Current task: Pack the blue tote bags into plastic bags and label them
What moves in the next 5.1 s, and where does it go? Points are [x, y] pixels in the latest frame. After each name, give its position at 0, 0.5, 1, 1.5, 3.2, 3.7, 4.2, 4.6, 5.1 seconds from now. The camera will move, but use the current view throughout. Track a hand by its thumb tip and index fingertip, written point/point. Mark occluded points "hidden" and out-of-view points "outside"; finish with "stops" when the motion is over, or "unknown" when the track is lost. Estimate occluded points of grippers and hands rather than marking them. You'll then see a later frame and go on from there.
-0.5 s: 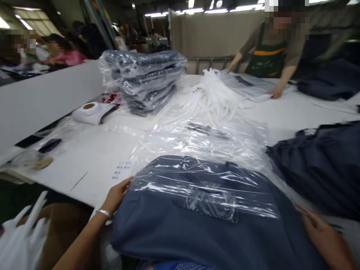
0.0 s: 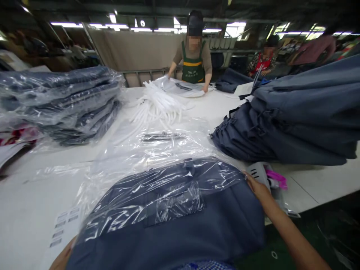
blue tote bag: [174, 218] [174, 218] [182, 231] [178, 225] [161, 175] [158, 174] [151, 178] [150, 175] [157, 172]
clear plastic bag: [166, 173] [166, 176] [172, 182] [172, 183] [150, 193] [148, 187] [146, 188] [148, 190] [149, 193]
right hand: [243, 177]/[242, 175] [251, 191]/[247, 184] [275, 224]/[266, 210] [222, 264]/[202, 263] [199, 179]/[198, 175] [198, 159]/[198, 158] [200, 155]/[198, 154] [199, 162]/[196, 162] [202, 180]/[198, 180]

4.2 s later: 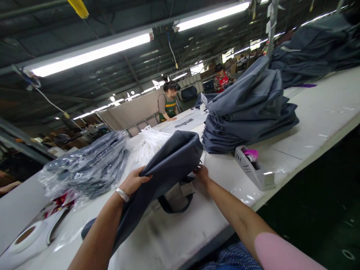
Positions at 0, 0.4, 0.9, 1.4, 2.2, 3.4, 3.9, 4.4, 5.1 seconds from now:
blue tote bag: [155, 182] [155, 182] [161, 180] [161, 179] [162, 187] [169, 184] [169, 184] [169, 186] [169, 194]
clear plastic bag: [157, 199] [158, 198] [160, 199] [161, 198] [160, 199] [163, 185] stops
left hand: [154, 177]/[154, 173] [154, 177]/[154, 174] [157, 177]/[158, 167] [154, 175]/[155, 164] [158, 188]/[159, 172] [170, 185]/[171, 168] [171, 186]/[172, 169] [171, 187]/[173, 171] [175, 198]/[182, 178]
right hand: [195, 162]/[195, 163] [193, 167]/[192, 168] [200, 179]/[198, 181] [191, 178]/[192, 180] [198, 195]/[197, 190] [190, 183]/[186, 178] [174, 193]/[174, 187] unknown

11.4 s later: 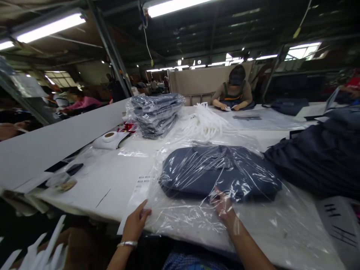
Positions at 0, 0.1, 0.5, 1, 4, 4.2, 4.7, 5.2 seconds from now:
blue tote bag: hidden [217, 172] [220, 180] stops
clear plastic bag: [217, 191] [217, 192] [214, 192] [215, 192] [225, 193] [225, 193] [213, 193] [211, 192]
white foam strip: hidden hidden hidden hidden outside [148, 180] outside hidden
left hand: [149, 208]/[147, 199] [148, 215]/[145, 202] [136, 226]/[135, 215] [202, 233]/[203, 216] outside [153, 191]/[159, 181] [238, 242]/[239, 217] [233, 233]/[231, 218]

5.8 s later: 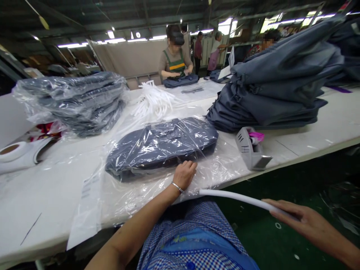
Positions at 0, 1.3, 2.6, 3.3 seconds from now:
clear plastic bag: [168, 163] [177, 160] [168, 163] [173, 163]
white foam strip: hidden [200, 181] [167, 156] [161, 167]
left hand: [197, 172]/[196, 167] [162, 153]/[168, 144] [154, 152]/[157, 149] [158, 177]/[166, 160]

